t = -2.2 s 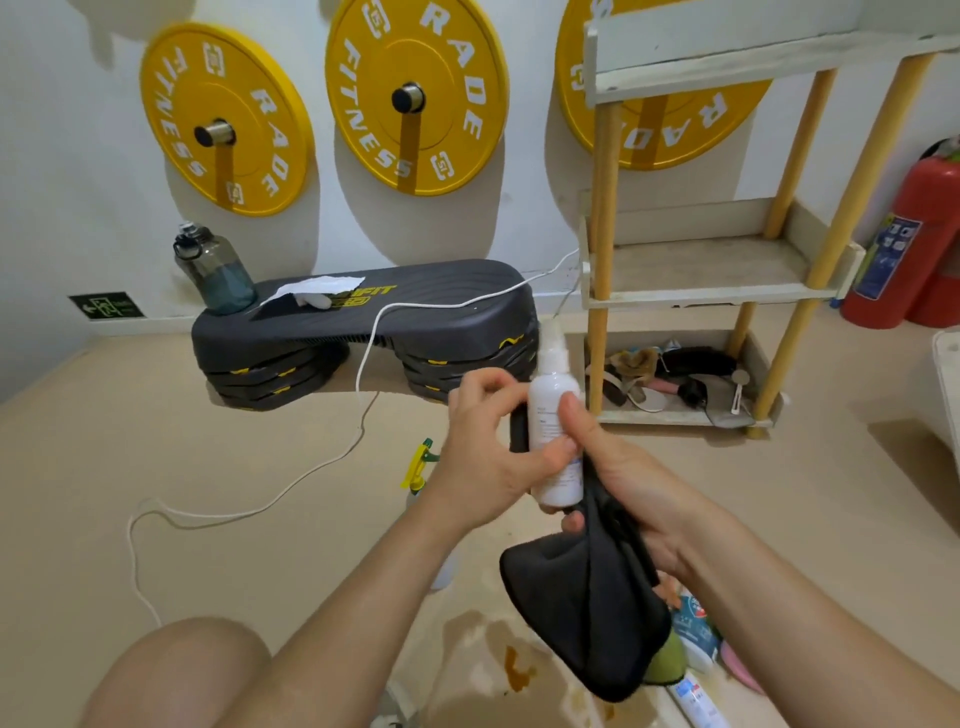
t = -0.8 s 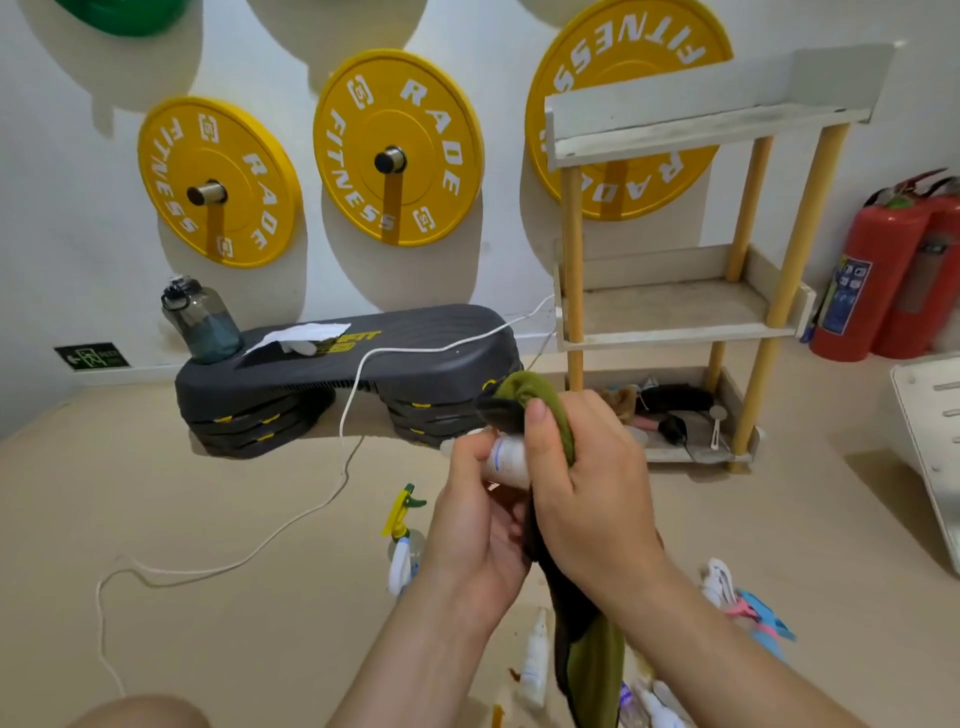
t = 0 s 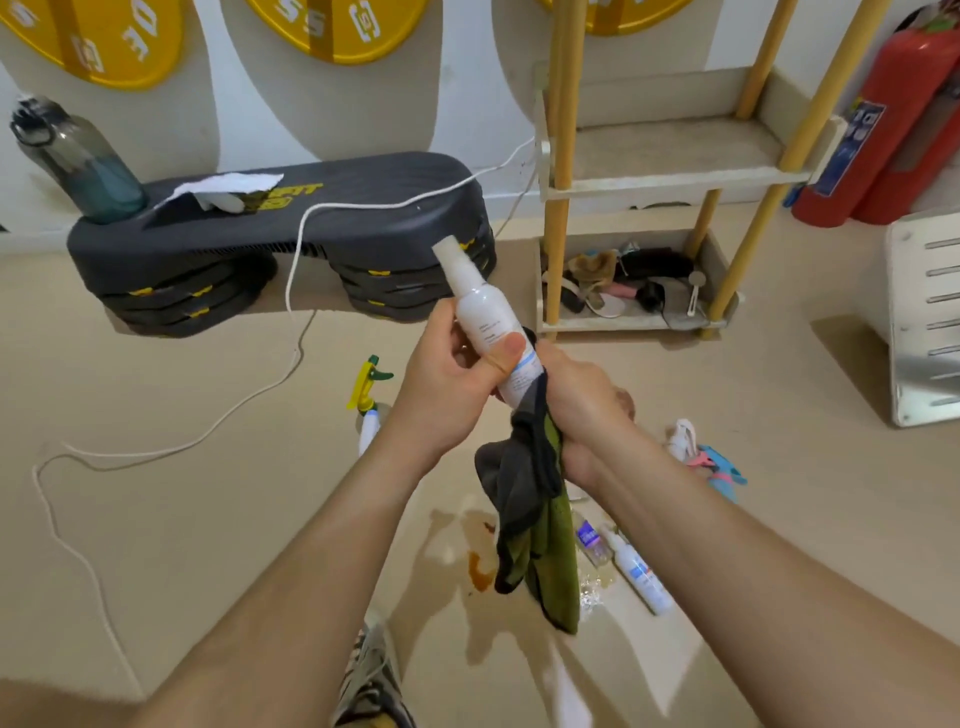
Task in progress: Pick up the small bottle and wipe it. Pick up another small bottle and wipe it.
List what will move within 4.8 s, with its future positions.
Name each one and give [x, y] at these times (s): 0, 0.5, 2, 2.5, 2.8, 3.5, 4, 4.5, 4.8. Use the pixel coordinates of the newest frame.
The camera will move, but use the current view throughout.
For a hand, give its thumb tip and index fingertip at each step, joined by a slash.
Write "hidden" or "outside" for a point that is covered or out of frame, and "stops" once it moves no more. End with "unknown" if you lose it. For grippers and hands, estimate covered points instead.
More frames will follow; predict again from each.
small white spray bottle: [490, 327] [475, 423] [409, 480] stops
small white spray bottle: [525, 505] [525, 505] [525, 505] [525, 505] [525, 505] [532, 495] [548, 421] [584, 357] [658, 327]
green and gray cloth: [533, 503] [509, 516] [505, 516] [561, 530] [619, 552] [593, 531] [579, 507] [579, 480] [638, 485]
left hand: [513, 335]/[497, 316] [502, 437]/[481, 412] [418, 483]/[405, 473] [502, 558]/[518, 525] [535, 566]/[536, 560] [542, 518]/[518, 514] [540, 449]/[552, 453] [584, 403]/[588, 377] [558, 358]/[565, 297]
right hand: [535, 345]/[512, 371] [532, 418]/[500, 425] [524, 479]/[508, 477] [566, 477]/[546, 468] [663, 505]/[650, 500] [615, 501]/[593, 503] [559, 457]/[551, 431] [596, 345]/[578, 336] [660, 277]/[616, 300]

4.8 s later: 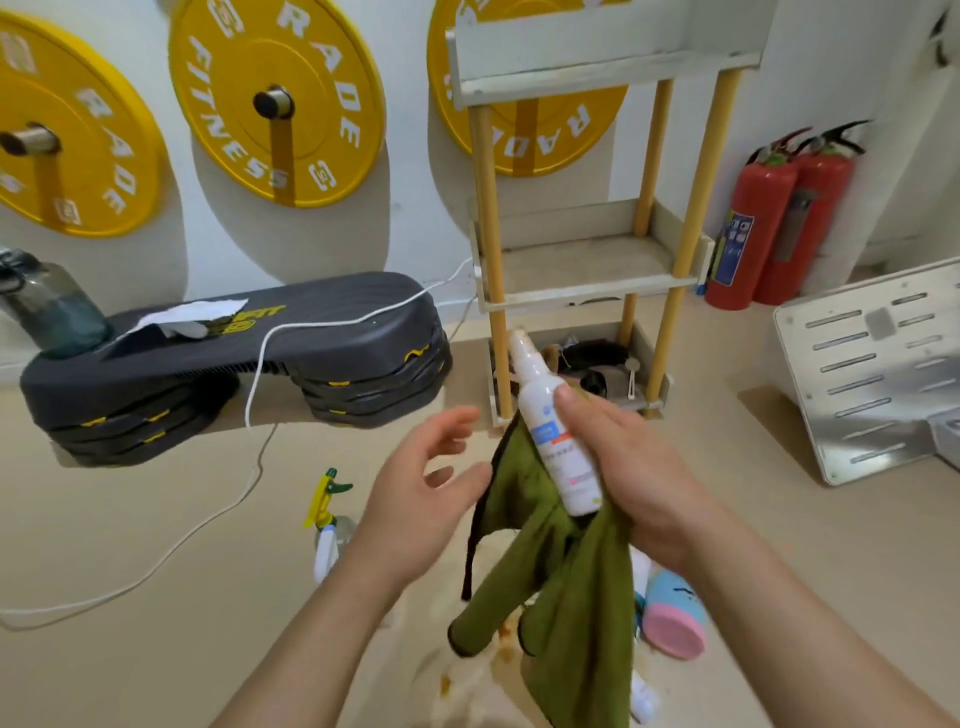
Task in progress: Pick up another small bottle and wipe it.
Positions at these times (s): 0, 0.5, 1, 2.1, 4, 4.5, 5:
small white spray bottle: [557, 432] [582, 421] hidden [543, 371] [552, 371] [529, 365] [507, 366]
green and gray cloth: [558, 578] [553, 496] [462, 533] [513, 550] [509, 479] [498, 469] [488, 459]
left hand: [487, 462]/[487, 408] [454, 416]/[492, 411] [421, 360]/[452, 383] [542, 446]/[512, 352] [531, 392]/[537, 319] unknown
right hand: [551, 392]/[525, 409] [571, 399]/[550, 375] [454, 434]/[448, 451] [537, 367]/[505, 405] [556, 329]/[511, 354] [537, 302]/[505, 352] [481, 401]/[487, 354]

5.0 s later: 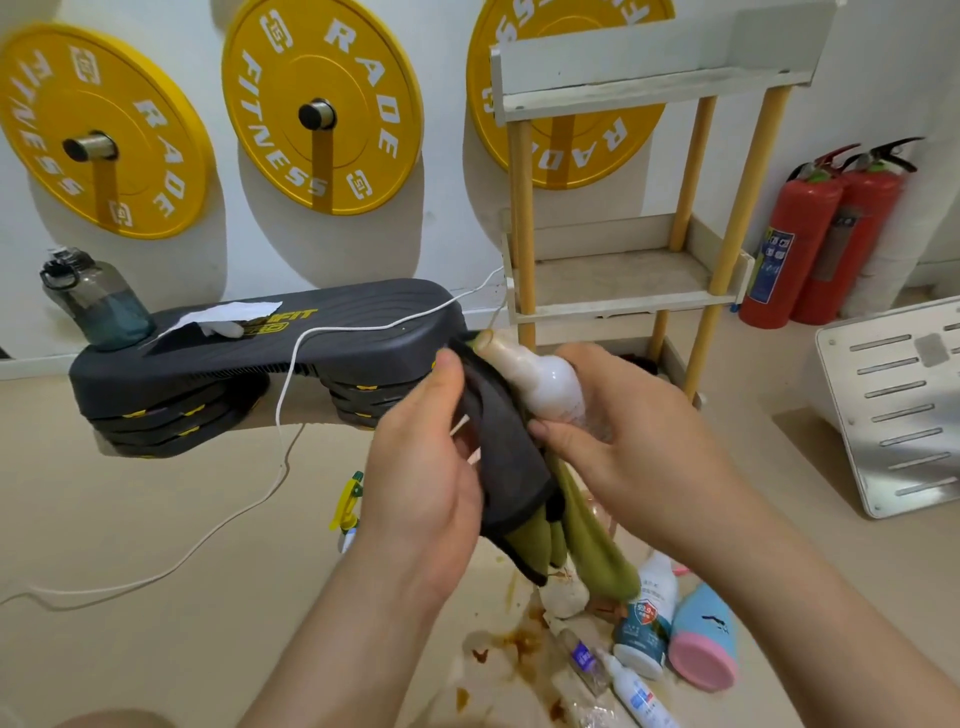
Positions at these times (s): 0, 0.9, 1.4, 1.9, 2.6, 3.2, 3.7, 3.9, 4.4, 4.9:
small white spray bottle: [549, 386] [570, 390] [571, 409] [563, 406] [569, 522] [563, 522] [546, 518] [546, 514] [497, 404] [489, 439]
green and gray cloth: [528, 480] [548, 516] [513, 504] [502, 540] [513, 592] [531, 624] [505, 600] [500, 624] [506, 518] [489, 524]
left hand: [459, 346]/[498, 346] [514, 388]/[535, 367] [501, 434]/[521, 380] [502, 376]/[518, 350] [521, 421]/[495, 496] [528, 425]/[491, 496] [506, 450]/[489, 503] [492, 400]/[476, 503] [428, 363]/[485, 367] [468, 367]/[482, 387]
right hand: [522, 420]/[529, 374] [557, 427]/[549, 357] [551, 450]/[538, 376] [517, 434]/[529, 403] [535, 578]/[549, 565] [531, 582]/[550, 572] [532, 539]/[542, 509] [503, 549]/[526, 528] [474, 454]/[481, 358] [475, 506]/[472, 352]

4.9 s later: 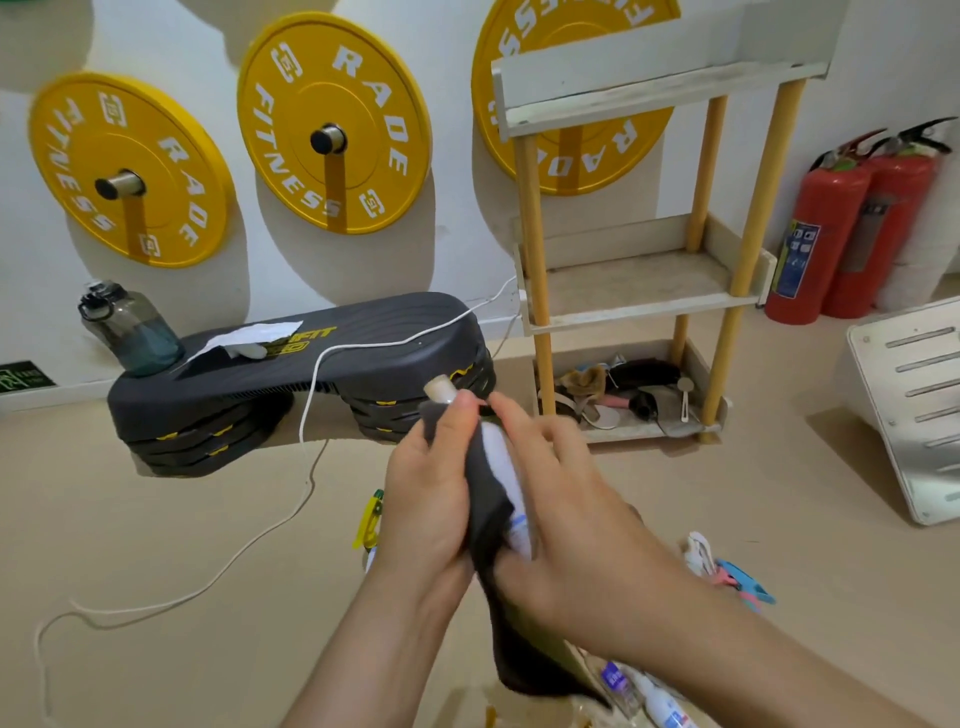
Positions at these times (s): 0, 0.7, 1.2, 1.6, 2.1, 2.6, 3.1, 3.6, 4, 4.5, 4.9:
small white spray bottle: [499, 468] [479, 488] [472, 449] [487, 388] [577, 412] [588, 419] [562, 422] [541, 430] [554, 498] [551, 465] [409, 435]
green and gray cloth: [502, 555] [497, 540] [530, 570] [554, 568] [518, 572] [533, 528] [532, 578] [528, 602] [530, 621] [610, 572] [555, 537]
left hand: [476, 396]/[492, 414] [478, 401]/[458, 424] [461, 365]/[459, 394] [550, 424]/[502, 389] [587, 449]/[568, 408] [507, 394]/[516, 349] [475, 380]/[521, 407] [486, 393]/[529, 446] [485, 377]/[494, 420] [576, 440]/[564, 430] [434, 425]/[436, 417]
right hand: [488, 538]/[479, 382] [509, 451]/[474, 441] [459, 541]/[447, 447] [527, 517]/[490, 469] [554, 390]/[540, 406] [603, 379]/[565, 400] [567, 356]/[564, 386] [506, 417]/[500, 413] [511, 415]/[509, 442] [577, 366]/[519, 401] [631, 589]/[627, 580]

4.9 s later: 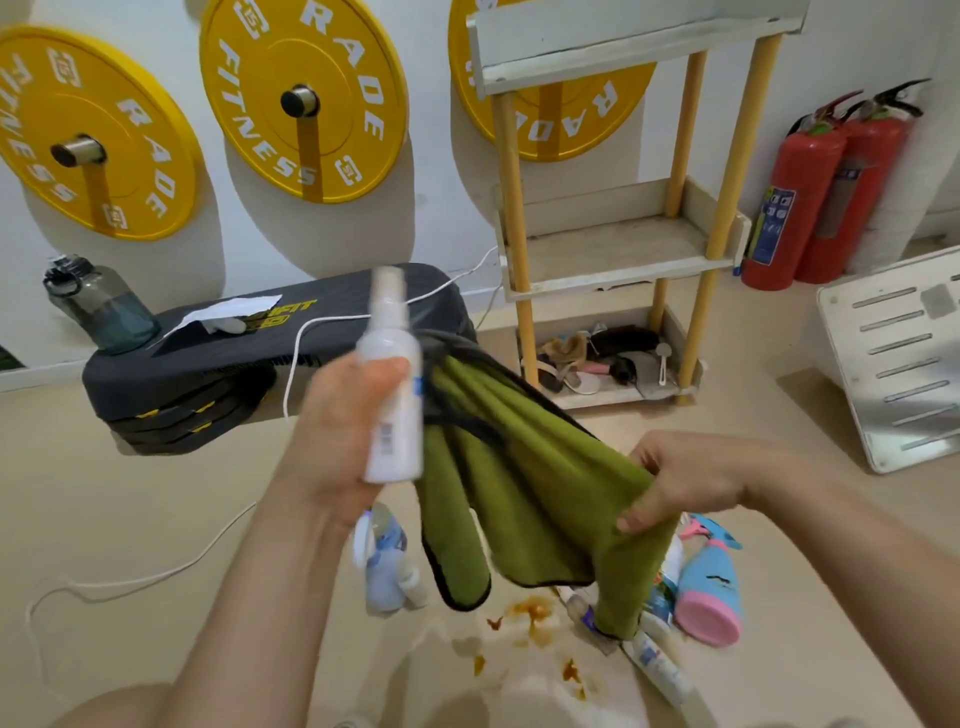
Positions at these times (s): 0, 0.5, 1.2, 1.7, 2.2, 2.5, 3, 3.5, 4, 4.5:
small white spray bottle: [390, 386] [468, 379] [459, 398] [533, 396] [548, 407] [557, 414] [543, 439] [471, 374] [466, 403] [489, 427]
green and gray cloth: [533, 480] [520, 532] [503, 554] [614, 477] [599, 469] [586, 499] [608, 525] [570, 570] [572, 553] [557, 508]
left hand: [414, 375]/[417, 369] [455, 349]/[487, 372] [424, 350]/[476, 355] [549, 426]/[516, 355] [530, 366]/[550, 416] [570, 417]/[543, 419] [559, 411]/[552, 460] [455, 363]/[500, 351] [470, 359]/[452, 328] [465, 378]/[480, 383]
right hand: [605, 528]/[601, 521] [477, 403]/[453, 353] [470, 439]/[470, 369] [525, 361]/[537, 369] [510, 352]/[527, 417] [585, 341]/[574, 356] [565, 370]/[572, 423] [501, 384]/[482, 419] [506, 395]/[491, 413] [483, 453]/[513, 407]

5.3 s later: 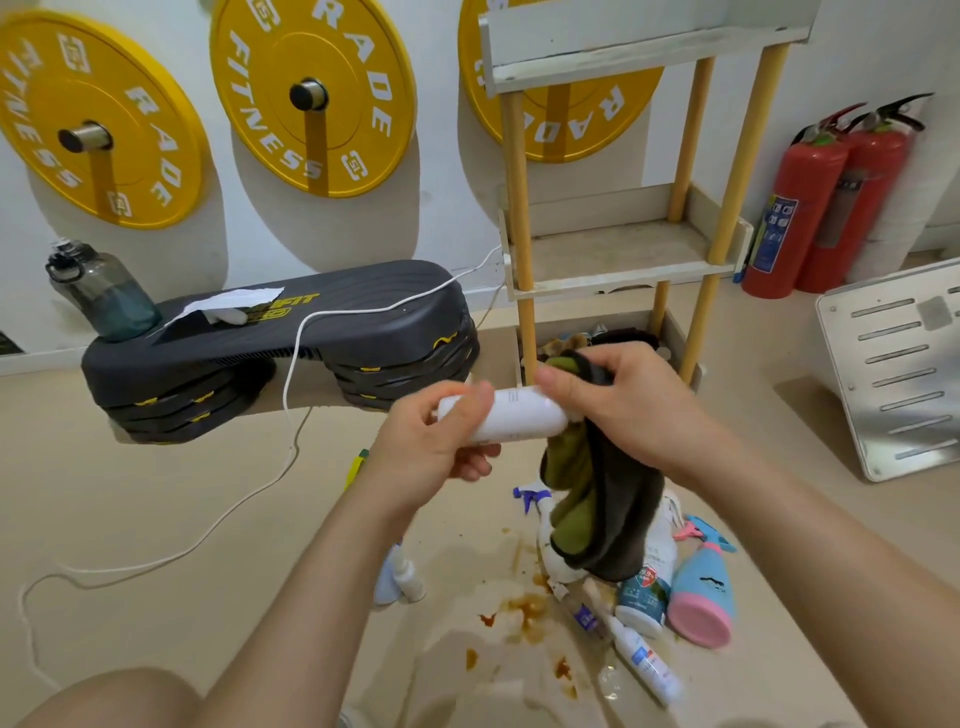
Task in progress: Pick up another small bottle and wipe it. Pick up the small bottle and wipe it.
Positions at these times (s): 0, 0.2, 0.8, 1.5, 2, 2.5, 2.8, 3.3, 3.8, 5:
small white spray bottle: [510, 414] [514, 429] [541, 435] [491, 384] [495, 410] [493, 422] [520, 424] [445, 438] [427, 511] [380, 608]
green and gray cloth: [597, 480] [581, 515] [586, 455] [530, 556] [550, 569] [513, 543] [510, 577] [479, 568] [452, 534] [488, 611]
left hand: [491, 384]/[497, 401] [476, 405]/[506, 436] [519, 460]/[522, 429] [506, 391]/[507, 401] [509, 408]/[489, 372] [514, 437]/[492, 390] [506, 449]/[505, 408] [438, 489]/[456, 401] [434, 480]/[442, 501] [376, 601]/[381, 605]
right hand: [533, 372]/[540, 398] [537, 375]/[550, 378] [615, 318]/[596, 332] [518, 383]/[506, 355] [518, 408]/[502, 434] [515, 415]/[493, 432] [525, 394]/[516, 418] [440, 447]/[447, 474] [433, 466]/[414, 449] [507, 563]/[492, 557]

